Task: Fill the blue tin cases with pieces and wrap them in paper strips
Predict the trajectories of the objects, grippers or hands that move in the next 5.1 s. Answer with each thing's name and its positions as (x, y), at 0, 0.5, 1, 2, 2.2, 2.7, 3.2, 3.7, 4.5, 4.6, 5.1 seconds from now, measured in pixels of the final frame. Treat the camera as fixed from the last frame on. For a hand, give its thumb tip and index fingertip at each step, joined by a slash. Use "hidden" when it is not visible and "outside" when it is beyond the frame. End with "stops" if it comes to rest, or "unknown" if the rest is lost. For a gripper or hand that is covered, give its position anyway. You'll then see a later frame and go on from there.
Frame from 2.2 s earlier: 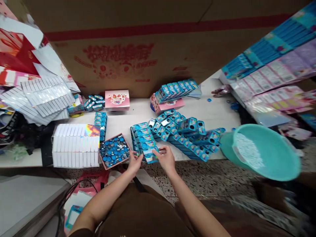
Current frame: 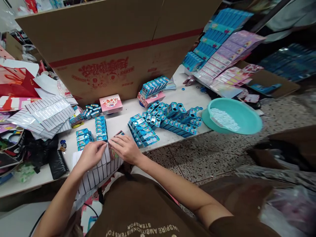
holographic sticker strip sheet: (96, 170) (104, 172) (87, 145) (88, 140) (88, 140) (88, 140) (88, 140) (86, 147) (104, 171) (104, 176) (107, 185)
narrow sticker strip: hidden (115, 150) (142, 145) (145, 131) (144, 130) (144, 131) (146, 133) hidden hidden hidden hidden
left hand: (106, 146)/(109, 149) (109, 144)/(111, 146) (92, 123)/(90, 119) (142, 131)/(140, 133) (141, 131)/(139, 133) (141, 132)/(139, 134) (142, 136)/(139, 137) (92, 129)/(87, 127) (112, 143)/(112, 142) (113, 143)/(114, 144) (118, 147)/(118, 148)
right hand: (113, 148)/(107, 143) (119, 152)/(116, 151) (148, 142)/(146, 144) (150, 128)/(150, 130) (149, 128)/(149, 130) (149, 129)/(149, 130) (147, 130)/(154, 130) (139, 128)/(140, 126) (117, 145)/(111, 137) (118, 147)/(113, 140) (123, 152)/(118, 145)

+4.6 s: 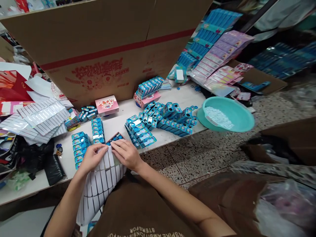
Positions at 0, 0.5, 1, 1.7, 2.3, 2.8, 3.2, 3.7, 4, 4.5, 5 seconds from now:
holographic sticker strip sheet: (100, 183) (103, 194) (104, 191) (78, 152) (73, 153) (73, 153) (73, 153) (73, 153) (73, 153) (70, 157) (62, 160)
narrow sticker strip: hidden hidden (118, 152) (141, 137) (138, 129) (138, 129) (138, 129) (137, 130) (138, 130) hidden hidden
left hand: (108, 148)/(110, 149) (113, 152)/(115, 152) (114, 149)/(115, 150) (90, 128)/(83, 124) (135, 130)/(134, 132) (135, 130)/(134, 131) (135, 130)/(134, 131) (135, 130)/(134, 132) (135, 131)/(133, 135) (80, 149)/(80, 149) (56, 159)/(54, 155)
right hand: (114, 151)/(108, 144) (119, 157)/(114, 150) (123, 152)/(117, 149) (143, 137)/(143, 139) (142, 128)/(142, 130) (141, 127)/(142, 128) (141, 127)/(141, 128) (141, 126)/(143, 123) (140, 127)/(146, 125) (145, 124)/(147, 127) (124, 139)/(124, 141)

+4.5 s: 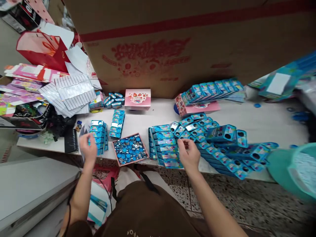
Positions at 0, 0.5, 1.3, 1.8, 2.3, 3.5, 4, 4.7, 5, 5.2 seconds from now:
holographic sticker strip sheet: (83, 140) (78, 136) (108, 168) (112, 181) (110, 185) (95, 139) stops
narrow sticker strip: hidden hidden hidden hidden (129, 190) (164, 134) (160, 125) stops
left hand: (94, 138)/(94, 137) (72, 136)/(72, 132) (119, 175)/(119, 165) (126, 183)/(127, 181) (125, 181)/(126, 180) (158, 134)/(157, 132) (156, 125)/(152, 126) stops
right hand: (178, 141)/(179, 143) (142, 149)/(141, 150) (119, 182)/(121, 177) (132, 188)/(128, 177) (134, 194)/(130, 190) (172, 134)/(171, 135) (167, 124)/(166, 125) (166, 124)/(166, 125) (166, 125)/(169, 123) (166, 125)/(173, 123)

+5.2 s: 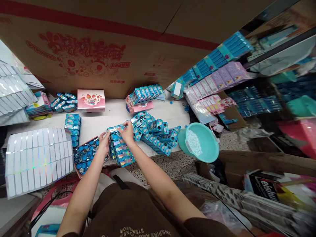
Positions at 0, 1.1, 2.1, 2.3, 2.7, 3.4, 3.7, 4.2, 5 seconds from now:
holographic sticker strip sheet: (39, 160) (64, 187) (97, 162) (73, 192) (59, 189) (63, 202) (49, 189) outside outside
narrow sticker strip: hidden hidden hidden hidden hidden (82, 185) (72, 211) (109, 166) (122, 145)
left hand: (111, 130)/(108, 132) (75, 169)/(77, 167) unknown
right hand: (119, 128)/(124, 125) (86, 169)/(83, 158) (104, 172)/(98, 167) (101, 189)/(95, 184) (98, 184)/(93, 178) (88, 187)/(79, 183) (82, 207)/(75, 213) (116, 170)/(116, 166) (128, 145)/(127, 145)

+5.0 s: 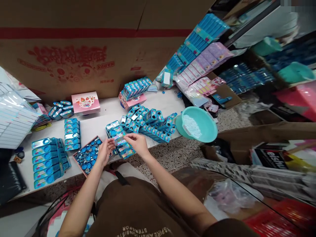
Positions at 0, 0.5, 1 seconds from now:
narrow sticker strip: (119, 139) (115, 133) (113, 133)
left hand: (108, 138)/(113, 140) (112, 135)/(109, 135) (109, 134)/(108, 136)
right hand: (124, 137)/(124, 138) (120, 130)/(120, 132) (117, 131)/(117, 132)

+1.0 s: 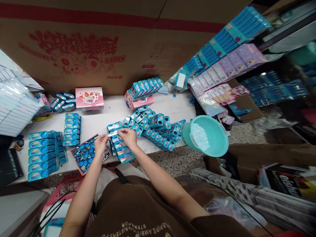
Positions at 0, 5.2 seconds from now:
right hand: (118, 132)/(118, 133) (212, 96)/(211, 98)

